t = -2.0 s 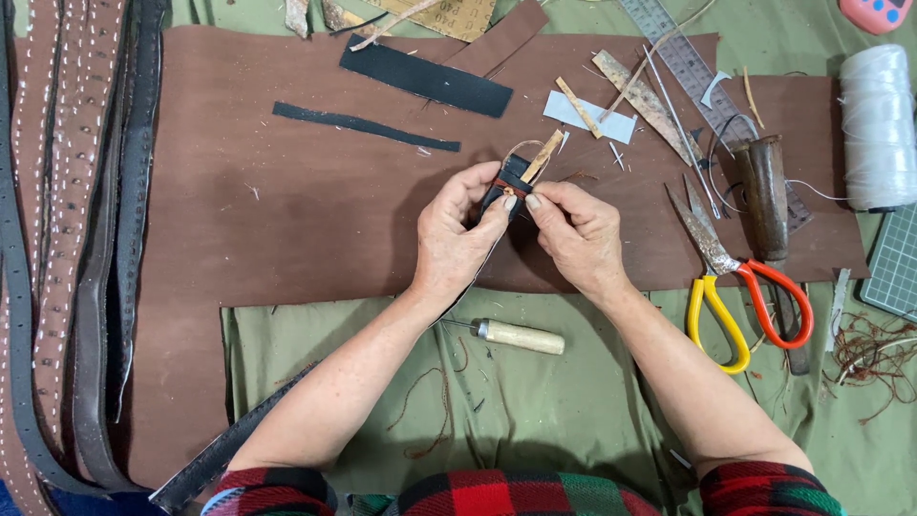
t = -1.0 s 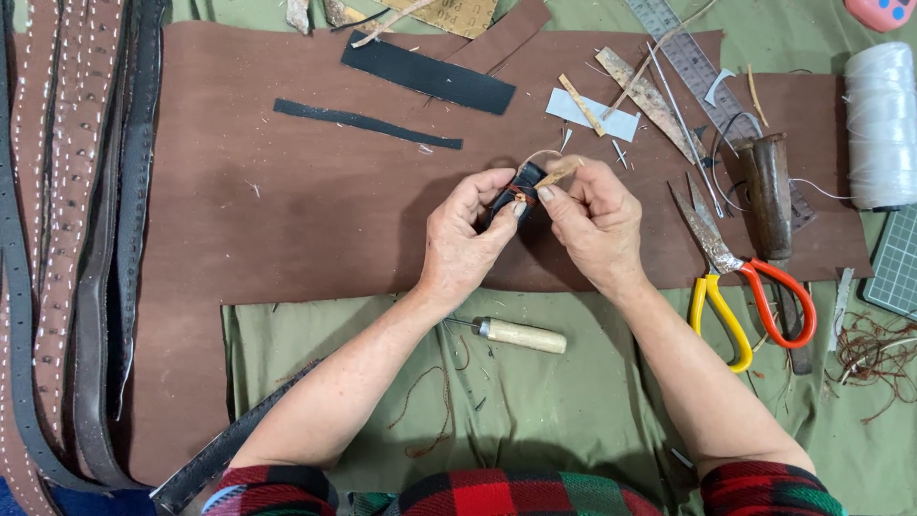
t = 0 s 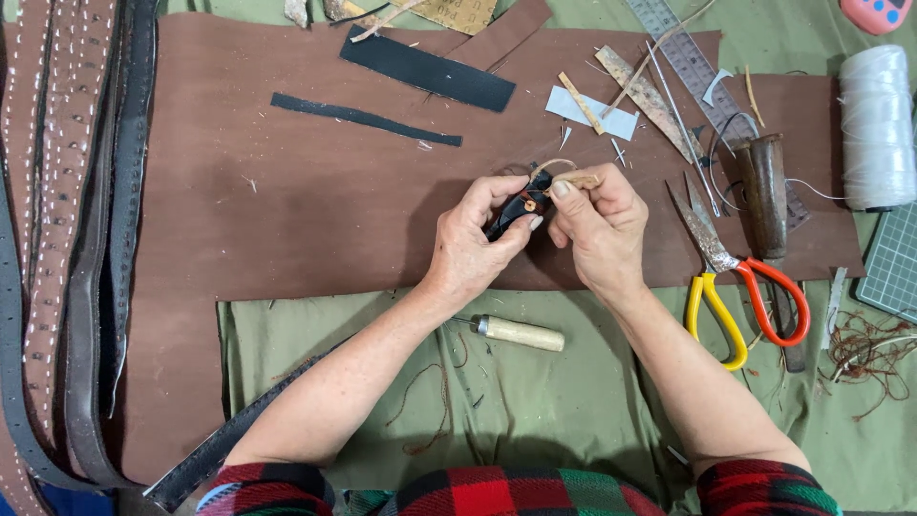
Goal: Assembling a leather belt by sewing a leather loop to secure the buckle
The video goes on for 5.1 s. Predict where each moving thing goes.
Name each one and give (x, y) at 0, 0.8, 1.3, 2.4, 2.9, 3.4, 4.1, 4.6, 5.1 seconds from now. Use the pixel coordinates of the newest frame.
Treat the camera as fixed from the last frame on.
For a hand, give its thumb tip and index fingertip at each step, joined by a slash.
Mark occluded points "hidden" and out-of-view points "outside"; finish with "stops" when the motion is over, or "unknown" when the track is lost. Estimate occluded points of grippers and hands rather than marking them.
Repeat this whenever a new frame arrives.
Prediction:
black leather belt with wooden buckle: (507, 218) (508, 215) (510, 222) (500, 206) (497, 201) (488, 197) (499, 197) (504, 232) (500, 232)
left hand: (533, 217)/(526, 176) (536, 216)/(530, 173) (543, 224)/(533, 179) (524, 207)/(515, 167) (521, 202)/(509, 161) (511, 192)/(501, 155) (513, 198)/(511, 158) stops
right hand: (556, 184)/(559, 184) (552, 195)/(551, 191) (553, 189)/(557, 192) (546, 196)/(564, 169) (541, 199)/(541, 190) (537, 199)/(532, 205) (534, 207)/(533, 213) stops

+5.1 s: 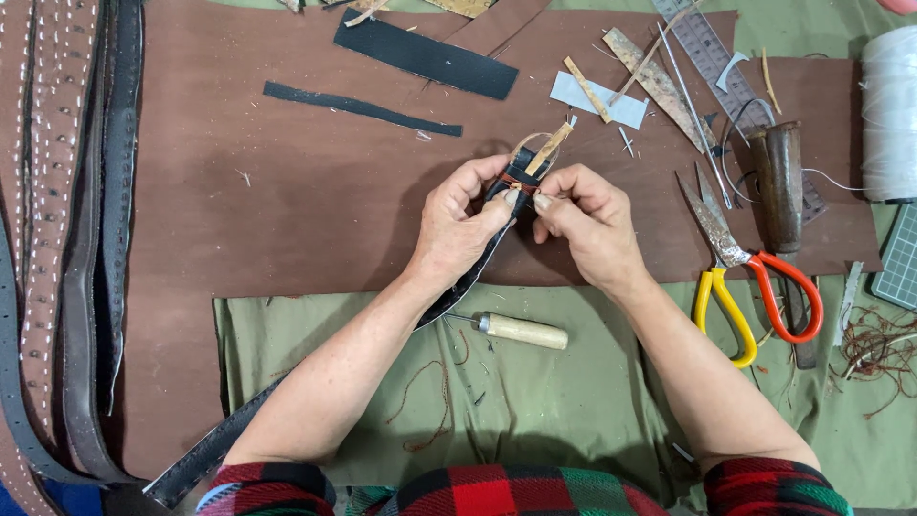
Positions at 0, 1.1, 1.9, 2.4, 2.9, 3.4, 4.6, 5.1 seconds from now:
black leather belt with wooden buckle: (502, 226) (496, 233) (503, 237) (488, 226) (477, 206) (481, 207) (499, 225) (495, 218)
reddish-brown sewing thread: (532, 191) (532, 194) (540, 199) (536, 186) (532, 173) (535, 168) (539, 185) (538, 185)
left hand: (514, 191)/(513, 154) (517, 191)/(517, 156) (532, 196)/(532, 165) (513, 180)/(515, 164) (488, 162)/(494, 143) (492, 165)/(499, 141) (509, 180)/(511, 155) (509, 173)/(509, 152)
right hand: (540, 200)/(541, 205) (538, 202)/(541, 205) (542, 198)/(545, 200) (546, 187)/(547, 194) (562, 176)/(558, 183) (567, 174)/(566, 181) (547, 181)/(531, 194) (553, 179)/(549, 190)

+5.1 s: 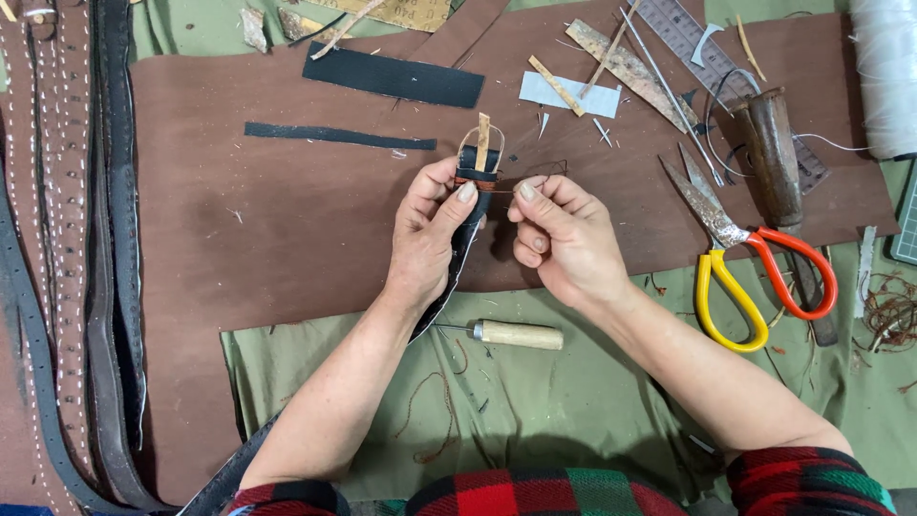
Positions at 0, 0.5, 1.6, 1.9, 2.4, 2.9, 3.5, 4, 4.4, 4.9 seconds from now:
left hand: (473, 184)/(473, 163) (478, 193)/(480, 167) (482, 198)/(489, 169) (481, 197)/(490, 169) (478, 194)/(488, 165) (482, 195)/(491, 167) stops
right hand: (522, 183)/(521, 193) (517, 200)/(528, 199) (513, 202)/(511, 196) (519, 197)/(516, 189) (517, 202)/(512, 188) (518, 206)/(516, 189) (520, 191)/(516, 181) (525, 178)/(521, 178) stops

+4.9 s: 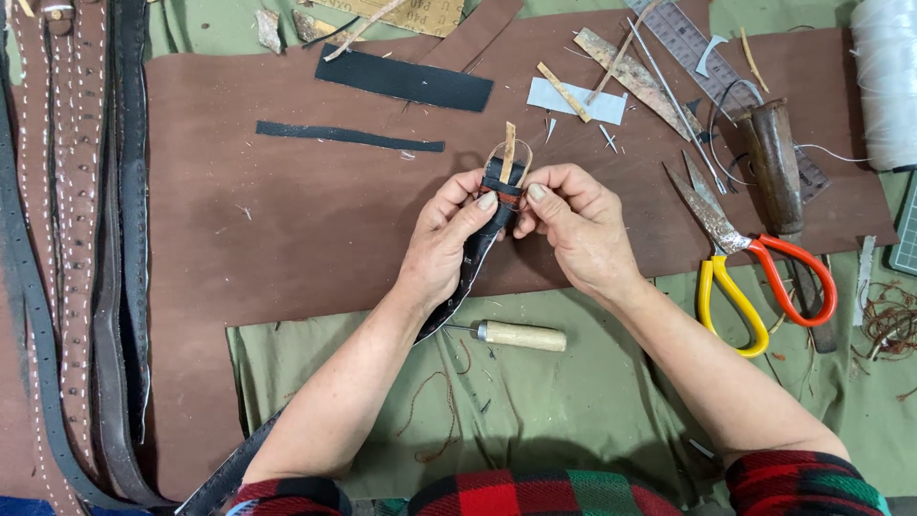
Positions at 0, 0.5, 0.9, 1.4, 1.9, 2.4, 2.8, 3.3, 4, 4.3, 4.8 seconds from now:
reddish-brown sewing thread: (523, 199) (527, 198) (526, 199) (524, 201) (535, 193) (529, 198) (532, 184) (529, 194) (524, 202) (535, 185) (543, 203)
right hand: (530, 186)/(522, 183) (538, 180)/(531, 183) (538, 189)/(537, 183) (535, 190)/(525, 185) (557, 168)/(548, 173) (544, 183)/(535, 188) (559, 163)/(549, 172) (557, 173)/(545, 184) (530, 246)/(530, 224) (574, 154)/(561, 160) (563, 158)/(555, 165)

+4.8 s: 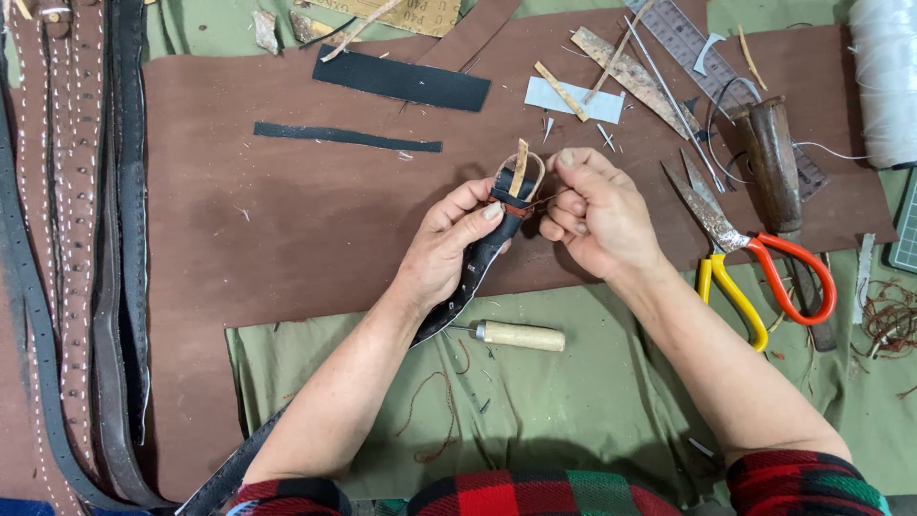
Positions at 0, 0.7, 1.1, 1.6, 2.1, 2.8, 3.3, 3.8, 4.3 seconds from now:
reddish-brown sewing thread: (542, 202) (536, 230) (533, 224) (529, 218) (521, 213) (520, 198) (525, 207) (518, 209) (496, 198)
left hand: (497, 207)/(513, 184) (508, 225)/(525, 206) (503, 222)/(518, 196) (498, 222)/(514, 203) (495, 216)/(506, 199) (483, 196)/(489, 172) (505, 201)/(501, 173) (493, 199)/(490, 176) (476, 191)/(467, 157)
right hand: (562, 158)/(554, 164) (518, 180)/(520, 186) (519, 179)/(522, 188) (541, 163)/(539, 171) (526, 191)/(520, 190) (537, 194)/(544, 212) (569, 160)/(566, 210) (566, 157)/(556, 201) (567, 154)/(560, 200)

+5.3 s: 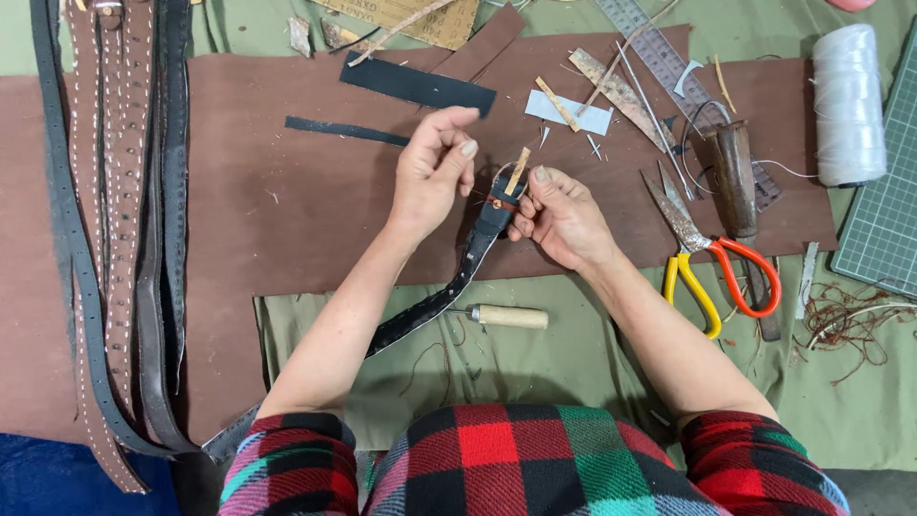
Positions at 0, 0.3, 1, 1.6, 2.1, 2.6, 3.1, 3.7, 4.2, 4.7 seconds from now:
black leather belt with wooden buckle: (481, 238) (478, 241) (472, 246) (473, 248) (471, 252) (473, 251) (473, 252) (471, 264) (472, 283) (481, 280)
reddish-brown sewing thread: (483, 191) (478, 196) (474, 194) (460, 188) (461, 200) (483, 206) (484, 206) (480, 221) (518, 217) (523, 208)
left hand: (469, 142)/(474, 112) (469, 147)/(484, 132) (457, 144)/(472, 128) (439, 130)/(435, 105) (438, 209)/(438, 207) (475, 186)/(469, 204) (475, 178)/(479, 183) (479, 191)/(478, 196) (507, 223)/(501, 224) (510, 222)/(508, 222)
right hand: (534, 166)/(535, 202) (516, 176)/(524, 212) (512, 183)/(517, 211) (499, 215)/(502, 214) (493, 208)/(497, 208) (490, 211)/(494, 208) (492, 211)/(497, 208) (502, 238)/(499, 214) (536, 198)/(525, 183) (533, 184)/(545, 131)

